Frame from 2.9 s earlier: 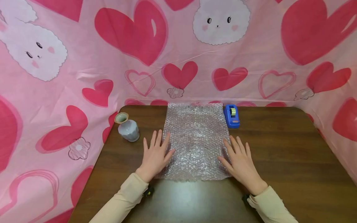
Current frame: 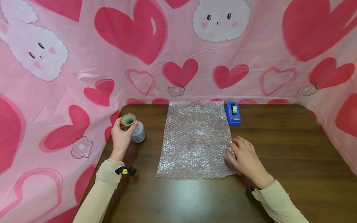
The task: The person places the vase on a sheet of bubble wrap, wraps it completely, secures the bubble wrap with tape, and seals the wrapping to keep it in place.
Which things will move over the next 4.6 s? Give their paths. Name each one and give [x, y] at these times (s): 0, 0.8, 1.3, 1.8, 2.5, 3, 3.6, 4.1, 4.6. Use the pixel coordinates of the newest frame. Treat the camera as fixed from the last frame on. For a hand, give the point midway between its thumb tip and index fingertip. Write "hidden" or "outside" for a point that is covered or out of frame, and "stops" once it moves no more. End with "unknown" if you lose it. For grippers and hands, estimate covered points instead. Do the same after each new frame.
gray-blue ceramic vase: [136, 129] [156, 136] [169, 142] [180, 145] [196, 149] [203, 150] stops
left hand: [130, 120] [154, 128] [170, 135] [185, 138] [202, 141] [205, 143] [201, 142] [197, 142] [194, 143]
right hand: [228, 152] [228, 153] [228, 153] [227, 154] [219, 155] [213, 154] [211, 153] [213, 155] [215, 155]

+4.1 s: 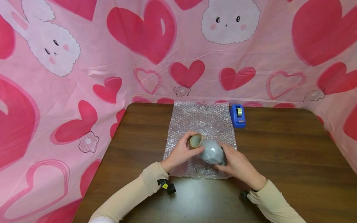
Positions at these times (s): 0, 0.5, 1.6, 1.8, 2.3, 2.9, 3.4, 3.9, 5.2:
gray-blue ceramic vase: [209, 151] [208, 151] [203, 157] [202, 159] [200, 161] [200, 161] [200, 161] [201, 160] [202, 159]
left hand: [201, 142] [198, 143] [190, 157] [188, 159] [187, 161] [188, 161] [190, 161] [198, 157] [204, 161]
right hand: [217, 156] [218, 156] [214, 161] [212, 162] [210, 164] [209, 165] [208, 167] [208, 163] [208, 160]

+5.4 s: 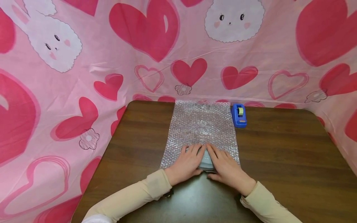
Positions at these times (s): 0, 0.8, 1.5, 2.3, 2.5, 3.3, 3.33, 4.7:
gray-blue ceramic vase: [203, 159] [203, 156] [202, 154] [202, 150] stops
left hand: [205, 159] [206, 158] [209, 162] [209, 156] [208, 155] [208, 153] [208, 153] [211, 151]
right hand: [207, 162] [207, 158] [207, 155] [207, 153] [207, 152] [211, 152] stops

